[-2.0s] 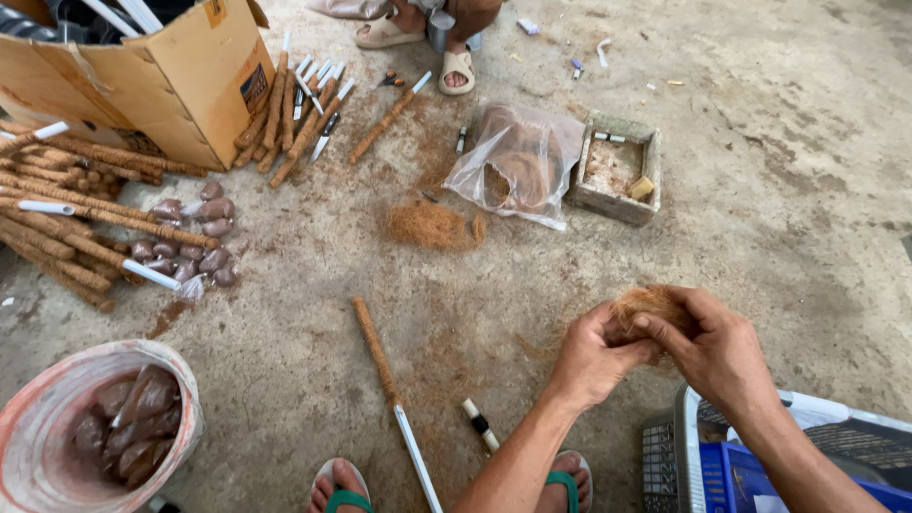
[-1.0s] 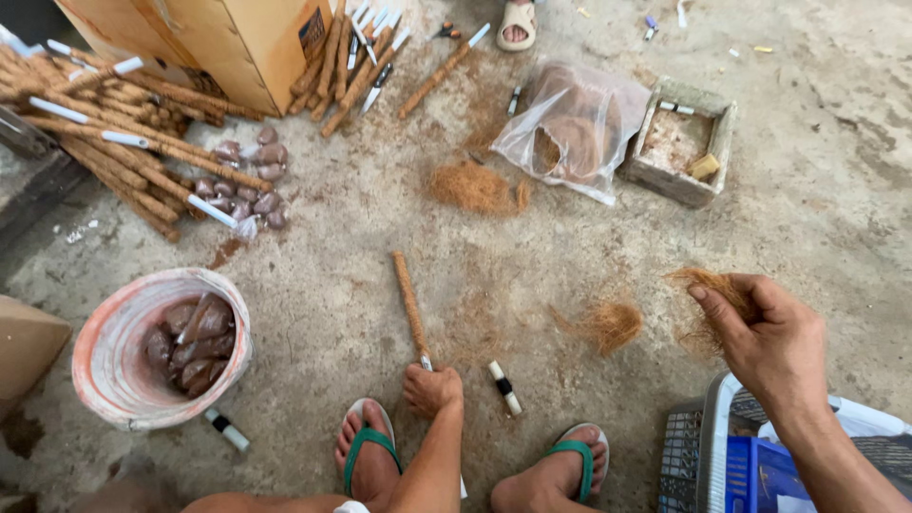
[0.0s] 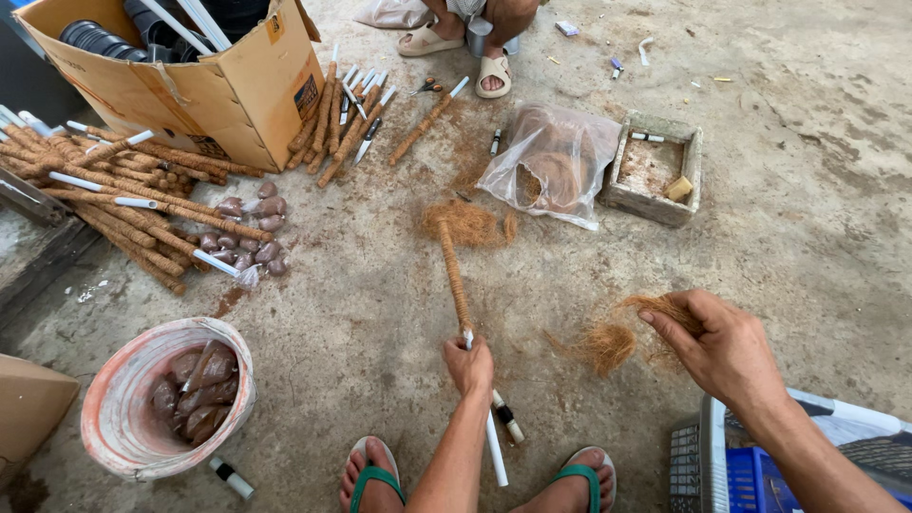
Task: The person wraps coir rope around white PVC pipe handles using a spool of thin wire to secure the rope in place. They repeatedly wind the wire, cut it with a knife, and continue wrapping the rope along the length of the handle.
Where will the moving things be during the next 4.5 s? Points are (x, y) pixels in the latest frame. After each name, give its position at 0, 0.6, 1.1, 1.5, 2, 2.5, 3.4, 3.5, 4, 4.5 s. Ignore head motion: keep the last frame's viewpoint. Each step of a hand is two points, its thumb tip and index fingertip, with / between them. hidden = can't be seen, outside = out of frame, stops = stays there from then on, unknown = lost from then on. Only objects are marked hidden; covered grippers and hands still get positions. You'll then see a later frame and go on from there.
coir-wrapped white PVC pipe: (469, 339) (494, 330) (518, 307) (556, 301) (591, 304) (604, 300) (596, 296) (597, 297) (593, 296) (599, 290)
loose tuft of coir fiber: (661, 311) (654, 317) (647, 321) (636, 329) (630, 331) (627, 327) (622, 327) (620, 325) (626, 322) (614, 325)
left hand: (478, 337)/(468, 345) (505, 331)/(496, 336) (515, 316)/(517, 322) (547, 319)/(551, 317) (581, 329)/(586, 330) (597, 333)/(597, 328) (604, 336)/(597, 316) (605, 338)/(595, 316) (603, 337)/(595, 320) (608, 343)/(601, 322)
right hand: (650, 322)/(667, 310) (645, 327)/(660, 312) (639, 324)/(658, 312) (625, 332)/(643, 329) (624, 335)/(637, 325) (620, 334)/(633, 328) (615, 329)/(625, 324) (616, 329)/(624, 322) (657, 342)/(641, 330) (627, 334)/(623, 313)

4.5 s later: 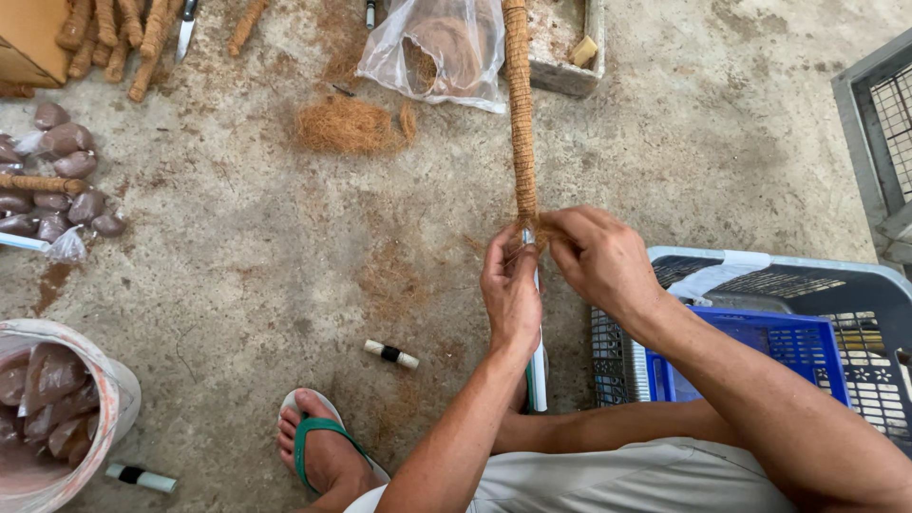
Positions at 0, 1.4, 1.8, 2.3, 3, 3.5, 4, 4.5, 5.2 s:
loose tuft of coir fiber: (537, 229) (535, 240) (540, 249) (541, 254) (539, 257) (537, 258) (536, 262) stops
left hand: (531, 249)/(521, 225) (519, 235)/(527, 228) (520, 237)/(530, 232) (516, 237)/(529, 234) (516, 238)/(523, 232) (518, 238)/(509, 230) (510, 238)/(519, 241) (523, 242)/(520, 239) (526, 243)/(522, 228)

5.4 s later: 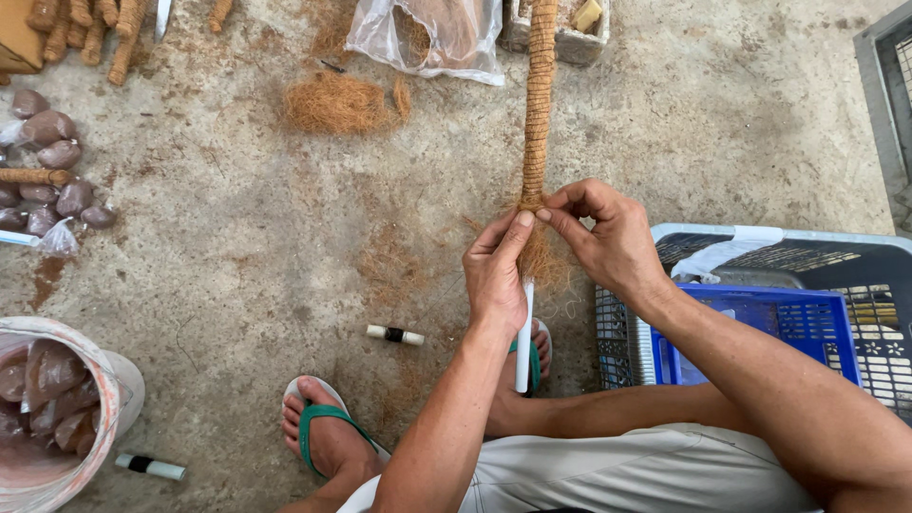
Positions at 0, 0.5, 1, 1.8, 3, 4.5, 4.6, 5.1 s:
coir-wrapped white PVC pipe: (534, 168) (524, 170) (499, 171) (504, 168) (516, 170) (533, 171) (525, 172) (524, 172)
loose tuft of coir fiber: (537, 247) (533, 251) (511, 237) (521, 234) (532, 224) (532, 221) stops
left hand: (524, 222)/(522, 209) (517, 219)/(519, 210) (498, 211)/(498, 211) (492, 209)/(522, 206) (503, 214)/(528, 212) (514, 216)/(545, 219) stops
right hand: (545, 215)/(554, 205) (539, 217)/(541, 202) (549, 286)/(511, 262) (541, 271)/(535, 256) (550, 244)/(558, 212) (544, 243)/(541, 223) (539, 253)/(533, 221) (534, 242)/(535, 212)

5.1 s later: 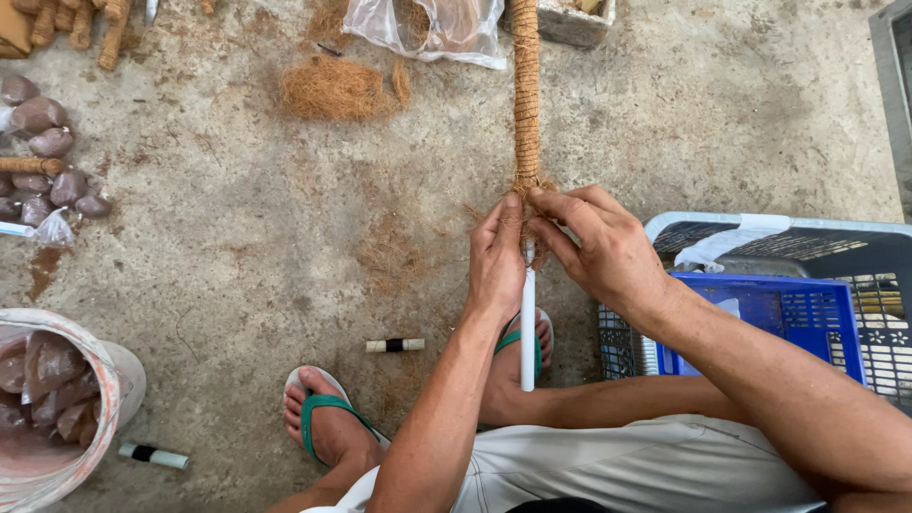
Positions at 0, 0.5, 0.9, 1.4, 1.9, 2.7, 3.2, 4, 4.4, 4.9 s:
coir-wrapped white PVC pipe: (527, 157) (519, 154) (515, 154) (527, 158) (540, 162) (513, 156) (497, 155) (472, 162) (347, 158) (327, 155)
loose tuft of coir fiber: (527, 205) (516, 208) (518, 192) (533, 203) (529, 205) (511, 193) (503, 197) (475, 197) (350, 177) (333, 181)
small pipe spool of black wire: (395, 345) (395, 345) (395, 345) (395, 345) (395, 345) (395, 345) (395, 345) (395, 345) (395, 345) (413, 338)
left hand: (510, 200)/(544, 203) (498, 199)/(536, 209) (513, 205)/(535, 198) (516, 209)/(542, 207) (522, 209)/(542, 213) (507, 203)/(530, 202) (494, 198)/(521, 193) (466, 192)/(495, 199) (354, 176)/(381, 178) (338, 181)/(365, 180)
right hand: (537, 230)/(538, 198) (536, 254)/(523, 212) (540, 231)/(534, 196) (556, 217)/(560, 159) (550, 221)/(541, 193) (545, 246)/(518, 211) (521, 251)/(510, 210) (539, 221)/(540, 205) (501, 303)/(506, 294) (406, 366)/(384, 345)

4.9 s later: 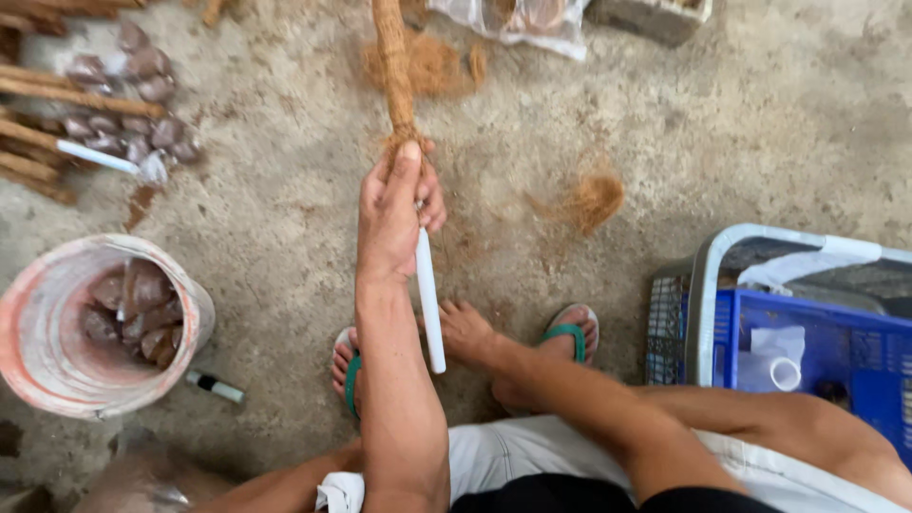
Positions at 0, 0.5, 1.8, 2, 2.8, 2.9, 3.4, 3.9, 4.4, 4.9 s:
coir-wrapped white PVC pipe: (403, 120) (418, 8) (711, 94) (725, 140) (747, 178) (743, 183) (732, 177) (726, 183) (716, 165) (718, 168)
loose tuft of coir fiber: (405, 147) (418, 60) (648, 121) (657, 162) (669, 211) (666, 213) (655, 214) (658, 201) (663, 185) (664, 196)
small pipe spool of black wire: (475, 311) (491, 311) hidden hidden hidden hidden outside outside outside outside
left hand: (411, 147)/(435, 149) (425, 74)/(468, 74) (670, 161)/(660, 115) (694, 200)/(675, 171) (691, 226)/(654, 250) (689, 233)/(650, 255) (687, 256)/(655, 248) (657, 235)/(628, 208) (648, 209)/(633, 196) (663, 218)/(645, 180)
right hand: (440, 343)/(421, 319) (482, 293)/(476, 270) outside/(859, 264) (731, 205)/(761, 216) (688, 239)/(727, 221) (684, 242)/(729, 226) (682, 239)/(710, 229) (663, 221)/(683, 213) (666, 192)/(669, 220) (689, 178)/(676, 204)

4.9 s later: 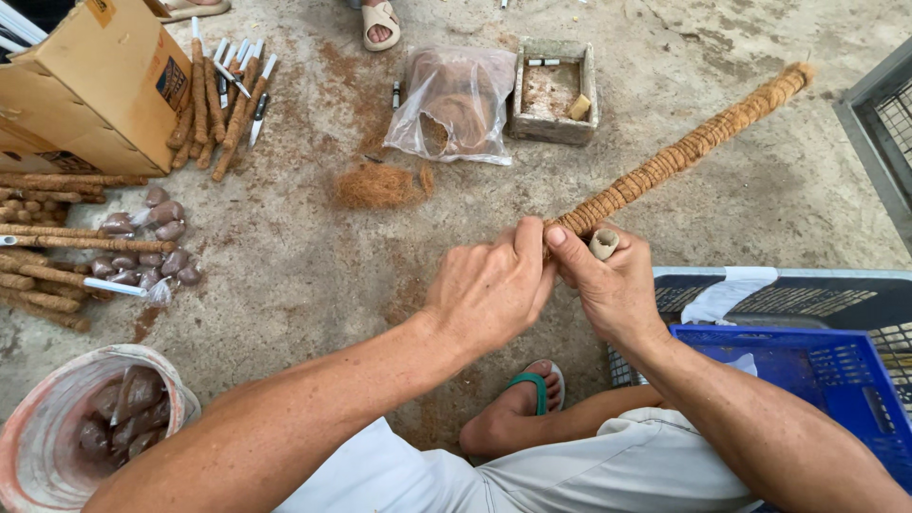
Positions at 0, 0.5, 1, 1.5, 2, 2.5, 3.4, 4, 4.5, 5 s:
coir-wrapped white PVC pipe: (573, 224) (601, 211) (586, 222) (589, 220) (590, 221) (597, 214) (621, 200) (612, 202) (590, 201) (582, 205)
loose tuft of coir fiber: (545, 249) (548, 257) (551, 257) (550, 268) (544, 270) (553, 259) (558, 244) (552, 247) (547, 252) (547, 255)
small pipe spool of black wire: (604, 244) (636, 229) (611, 245) (606, 250) (606, 250) (620, 240) (639, 226) (629, 230) (610, 226) (604, 227)
left hand: (547, 264)/(526, 239) (518, 290)/(539, 225) (537, 295)/(549, 280) (540, 284)/(535, 269) (540, 257)/(525, 249) (525, 284)/(544, 246) (527, 268)/(513, 260) (504, 287)/(546, 272) (498, 283)/(506, 273) (532, 276)/(525, 265)
right hand: (555, 233)/(559, 255) (587, 215)/(587, 238) (563, 233)/(587, 268) (553, 241)/(589, 276) (554, 242)/(583, 274) (569, 226)/(587, 259) (592, 206)/(596, 234) (582, 212)/(587, 239) (562, 213)/(570, 237) (560, 217)/(559, 234)

